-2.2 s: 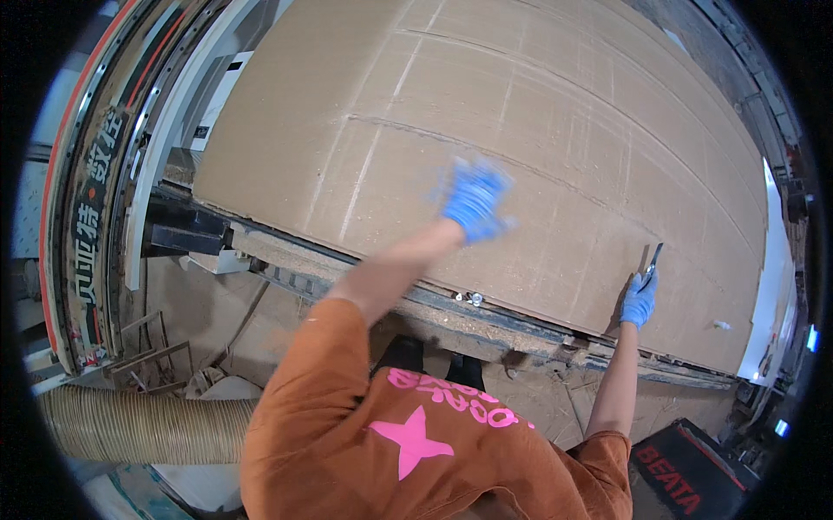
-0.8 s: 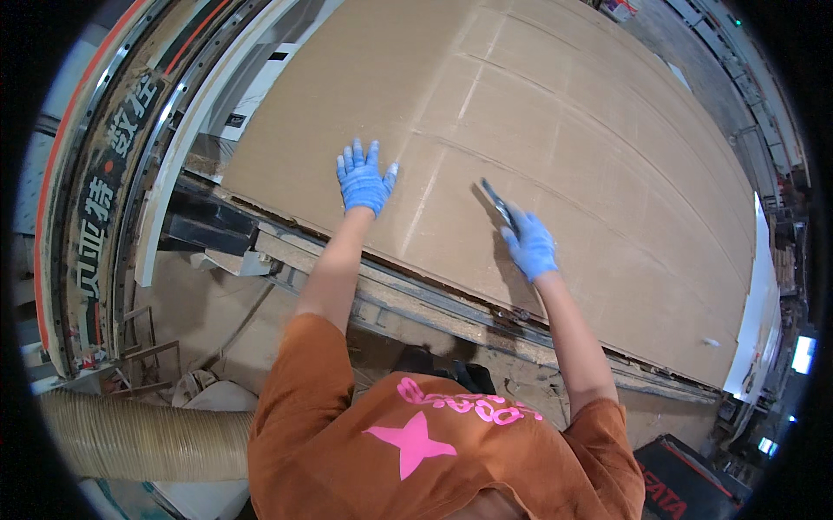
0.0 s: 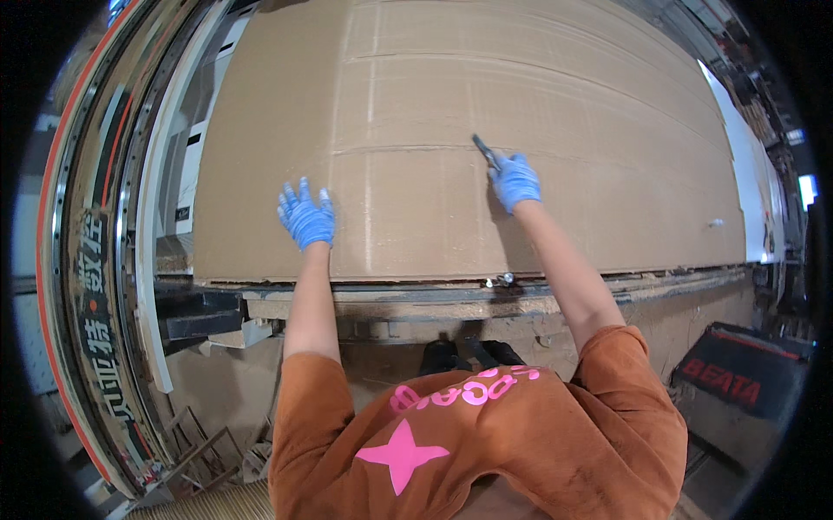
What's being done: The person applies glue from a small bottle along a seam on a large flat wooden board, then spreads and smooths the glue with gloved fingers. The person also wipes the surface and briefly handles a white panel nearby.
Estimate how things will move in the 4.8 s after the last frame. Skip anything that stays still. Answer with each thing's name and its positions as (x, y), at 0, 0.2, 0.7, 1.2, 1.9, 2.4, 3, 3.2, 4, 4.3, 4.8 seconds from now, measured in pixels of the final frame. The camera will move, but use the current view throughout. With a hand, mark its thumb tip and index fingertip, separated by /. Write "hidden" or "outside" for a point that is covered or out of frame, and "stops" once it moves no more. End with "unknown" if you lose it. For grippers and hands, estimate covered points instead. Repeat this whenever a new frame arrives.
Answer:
grey utility knife: (488, 153) (568, 219) (599, 386) (639, 395) (690, 342) (715, 254) (681, 207) (677, 200) (680, 201) (672, 196) (669, 196)
small white glue bottle: (716, 222) (716, 222) (716, 222) (716, 222) (716, 222) (704, 222) (671, 209) stops
left hand: (325, 193)/(301, 180) (316, 192)/(294, 177) (559, 211)/(553, 180) (643, 241)/(640, 217) (696, 249)/(697, 221) (695, 225)/(695, 212) (657, 204)/(653, 201) stops
right hand: (492, 170)/(495, 158) (562, 226)/(565, 211) (601, 388)/(590, 382) (647, 393)/(638, 387) (696, 341)/(690, 336) (717, 260)/(711, 254) (684, 216)/(683, 206) (680, 209)/(679, 201) (681, 206)/(680, 200) (674, 203)/(672, 196) (672, 201)/(670, 194)

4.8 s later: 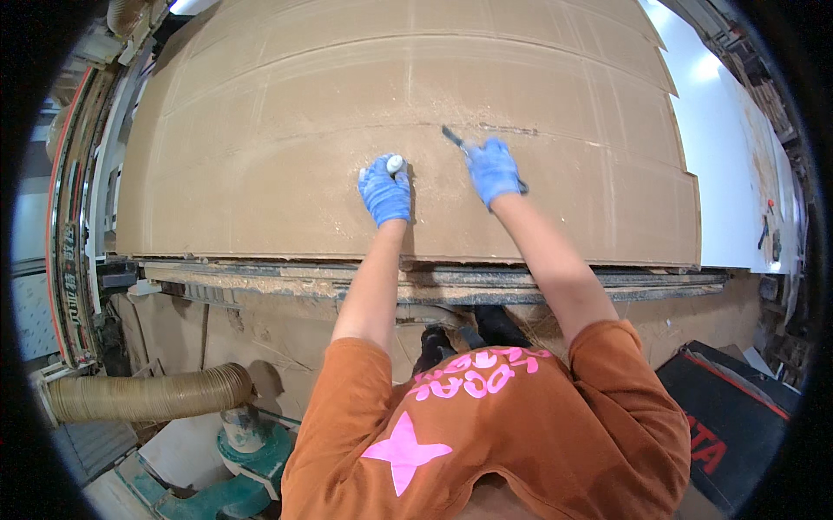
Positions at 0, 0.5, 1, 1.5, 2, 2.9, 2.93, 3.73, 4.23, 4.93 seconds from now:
grey utility knife: (465, 148) (457, 129) (460, 130) (466, 151) (481, 130) (516, 140) (512, 148) (540, 149) (550, 149) (579, 202)
small white glue bottle: (394, 165) (394, 165) (394, 159) (390, 166) (396, 163) (396, 164) (394, 164) (394, 163) (390, 165) (455, 170)
left hand: (401, 167)/(393, 159) (400, 166)/(392, 162) (402, 163)/(393, 159) (398, 167)/(390, 162) (403, 167)/(394, 160) (402, 165)/(394, 159) (401, 166)/(393, 159) (400, 166)/(391, 161) (397, 169)/(388, 161) (459, 175)/(447, 161)
right hand: (471, 155)/(470, 145) (465, 142)/(464, 135) (467, 147)/(464, 143) (473, 155)/(471, 148) (484, 142)/(485, 133) (515, 149)/(516, 141) (516, 154)/(517, 145) (542, 160)/(543, 150) (553, 160)/(554, 151) (585, 190)/(586, 185)

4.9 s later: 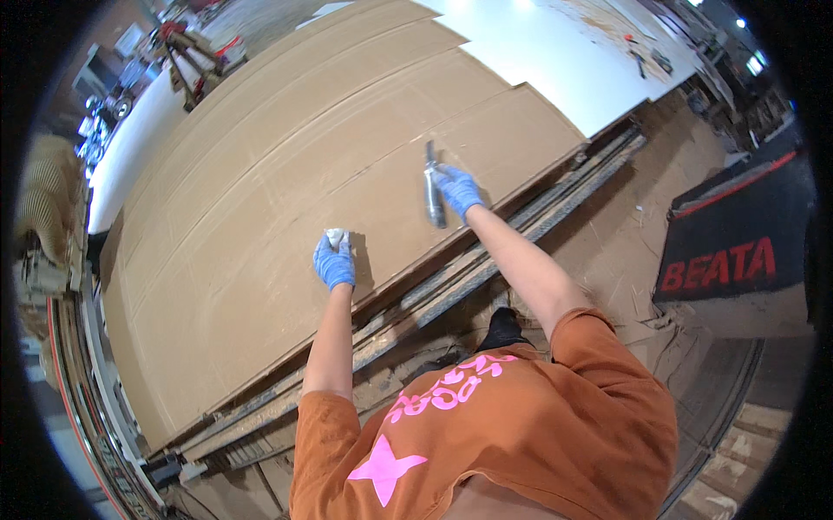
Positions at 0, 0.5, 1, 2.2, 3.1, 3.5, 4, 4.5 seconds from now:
grey utility knife: (433, 188) (416, 185) stops
small white glue bottle: (335, 238) (340, 248) (363, 231) stops
white panel with stepped edge: (547, 52) (547, 52) (547, 52) (552, 54) (559, 46) (600, 58) (615, 56) (625, 55)
left hand: (344, 239)/(331, 235) (351, 248)/(322, 251) (549, 162)/(531, 143) (542, 123)/(524, 132) (532, 130)/(521, 141) (591, 123)/(580, 126) (619, 97)/(607, 96) (646, 108)/(638, 105)
right hand: (433, 176)/(437, 172) (596, 221)/(590, 217) (646, 249)/(643, 248) (621, 99)/(619, 100) (634, 91)/(631, 96) (666, 93)/(658, 96) (673, 104)/(667, 107) (669, 104)/(663, 107)

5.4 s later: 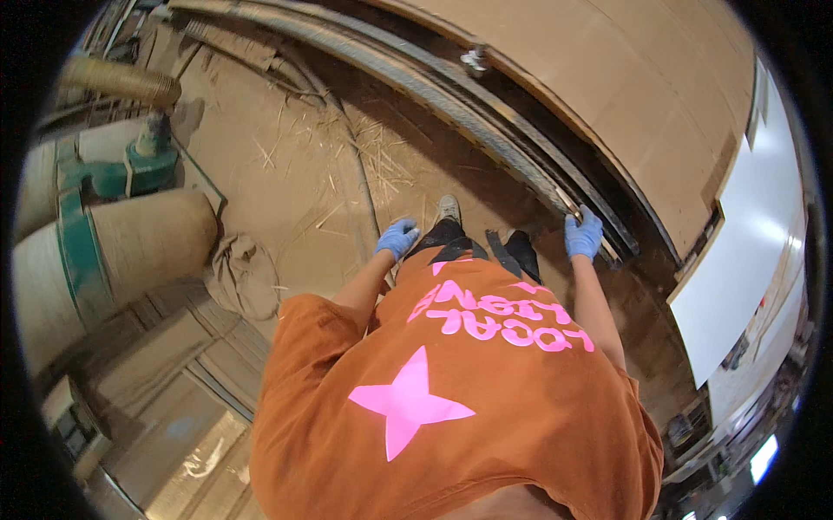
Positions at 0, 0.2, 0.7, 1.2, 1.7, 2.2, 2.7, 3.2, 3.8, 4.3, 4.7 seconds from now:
small flat wooden block: (571, 209) (508, 197) (455, 244) (443, 212) (435, 213) (437, 214) (435, 212) (398, 155) (325, 55) hidden hidden
handful of sawdust: hidden hidden hidden hidden hidden hidden hidden (420, 165) outside outside outside
left hand: (418, 230)/(413, 225) (396, 244)/(391, 239) (457, 241)/(455, 236) (442, 205)/(448, 203) (430, 213)/(439, 213) (429, 213)/(441, 215) (428, 213)/(436, 211) (434, 229)/(439, 228) (329, 50)/(324, 44) outside outside
right hand: (570, 217)/(582, 208) (519, 198)/(527, 183) (461, 187)/(465, 177) (484, 138)/(496, 133) (417, 174)/(416, 161) (414, 185)/(413, 165) (412, 195)/(412, 204) (415, 143)/(411, 152) outside outside outside

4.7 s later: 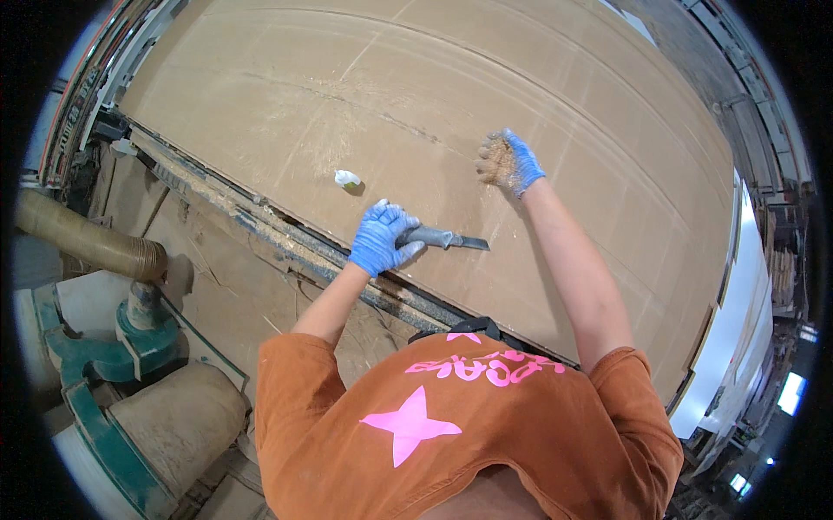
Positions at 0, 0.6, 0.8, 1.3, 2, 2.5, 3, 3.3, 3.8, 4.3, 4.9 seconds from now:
handful of sawdust: (498, 162) (446, 138) (439, 134) (456, 143) (518, 194) (543, 224) hidden hidden hidden hidden hidden
left hand: (418, 247)/(415, 224) (418, 249)/(415, 229) (418, 249)/(416, 229) (447, 168)/(434, 134) (566, 272)/(575, 241) (529, 211)/(519, 168) (588, 340)/(607, 315) (541, 203)/(536, 169) (572, 394)/(589, 385) (581, 345)/(598, 315) (572, 433)/(582, 424)
right hand: (505, 129)/(484, 137) (464, 131)/(461, 119) (440, 136)/(445, 118) (531, 271)/(526, 268) (542, 392)/(542, 390) (533, 394)/(533, 391) (538, 393)/(537, 386) (542, 397)/(541, 391) (537, 404)/(539, 395) (538, 409)/(543, 403) (533, 446)/(534, 442)

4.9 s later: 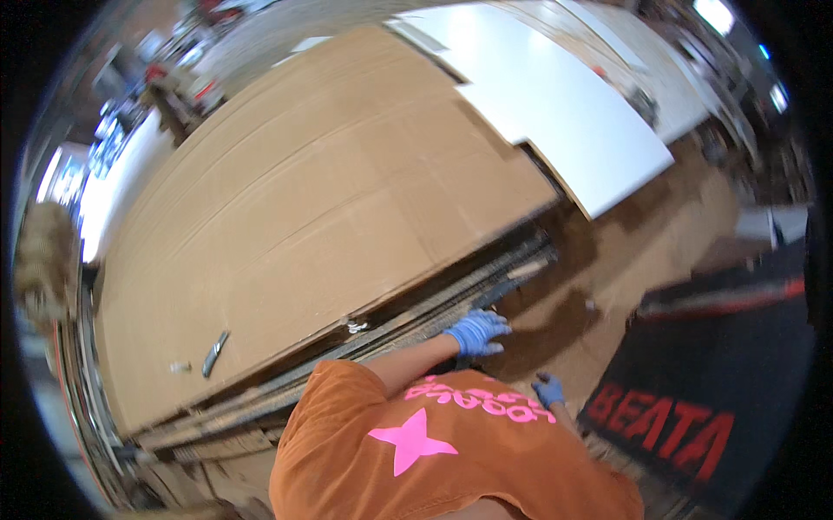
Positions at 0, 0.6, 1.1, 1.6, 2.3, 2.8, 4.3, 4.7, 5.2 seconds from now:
small flat wooden block: hidden hidden hidden hidden hidden hidden (515, 274) (510, 266) (429, 211)
thin wood strip: hidden hidden hidden (615, 248) (615, 248) (617, 271) hidden hidden hidden
left hand: (498, 346)/(504, 326) (528, 338)/(536, 326) (576, 302)/(569, 292) (579, 250)/(567, 238) (580, 235)/(578, 219) (610, 275)/(608, 272) (342, 225)/(359, 224) (290, 209)/(302, 205) (268, 258)/(269, 257)
right hand: (532, 381)/(535, 375) (547, 420)/(537, 423) (601, 386)/(596, 391) (619, 335)/(617, 340) (636, 307)/(637, 313) (639, 307)/(636, 314) (522, 272)/(513, 274) (517, 257)/(508, 259) (427, 217)/(426, 215)

